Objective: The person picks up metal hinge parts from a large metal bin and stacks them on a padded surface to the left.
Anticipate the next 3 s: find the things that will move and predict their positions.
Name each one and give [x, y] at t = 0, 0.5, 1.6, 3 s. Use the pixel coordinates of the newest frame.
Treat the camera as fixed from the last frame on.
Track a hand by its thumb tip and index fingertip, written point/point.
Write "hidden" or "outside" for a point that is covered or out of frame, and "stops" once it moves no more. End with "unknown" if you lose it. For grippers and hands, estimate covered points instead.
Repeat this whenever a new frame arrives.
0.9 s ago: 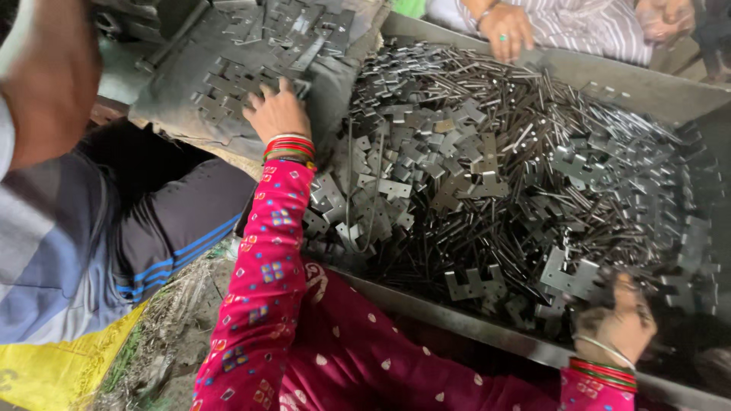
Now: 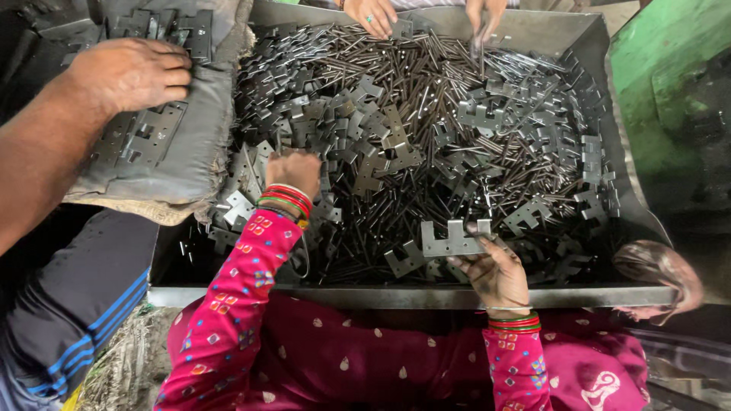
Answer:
notched steel hinge leaf: [456, 240] [477, 246] [644, 181] hidden
notched steel hinge leaf: hidden [340, 143] [346, 147] [378, 161]
left hand: [310, 173]/[309, 171] [328, 136]/[327, 135] [332, 149]/[337, 141] [365, 165]/[375, 152]
right hand: [487, 240]/[478, 231] [508, 241]/[500, 233] [686, 189]/[680, 188] [421, 237]/[439, 236]

